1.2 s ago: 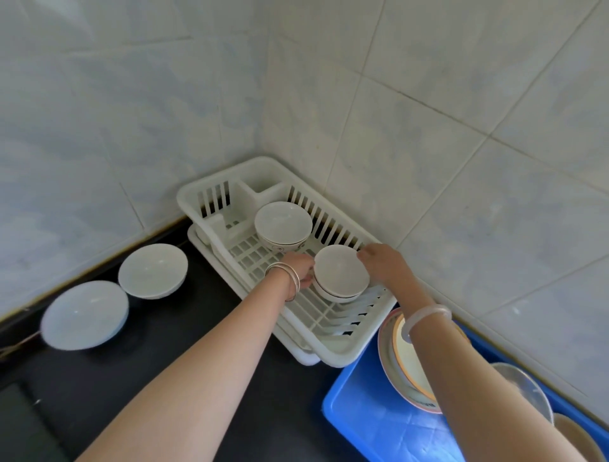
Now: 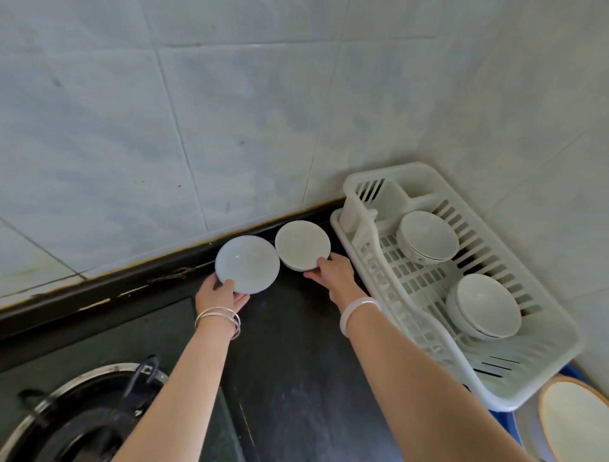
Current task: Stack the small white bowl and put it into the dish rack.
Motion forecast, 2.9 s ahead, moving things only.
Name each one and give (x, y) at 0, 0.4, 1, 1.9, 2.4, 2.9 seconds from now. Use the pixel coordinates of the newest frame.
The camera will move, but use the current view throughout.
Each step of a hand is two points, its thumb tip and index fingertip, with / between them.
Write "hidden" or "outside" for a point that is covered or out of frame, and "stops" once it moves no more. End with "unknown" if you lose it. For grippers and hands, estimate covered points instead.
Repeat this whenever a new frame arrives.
small bluish-white bowl: (247, 264) (279, 254) (302, 260) (396, 222) (445, 271) (431, 282)
small white bowl: (303, 245) (309, 268) (301, 269) (396, 230) (443, 281) (431, 290)
left hand: (234, 285)/(223, 270) (260, 271)/(254, 253) (285, 274)/(270, 252) (368, 225)/(364, 214) (418, 261)/(411, 255) (406, 272)/(398, 264)
right hand: (315, 265)/(317, 255) (317, 282)/(317, 271) (326, 260)/(325, 251) (424, 234)/(419, 222) (458, 296)/(456, 294) (437, 308)/(437, 303)

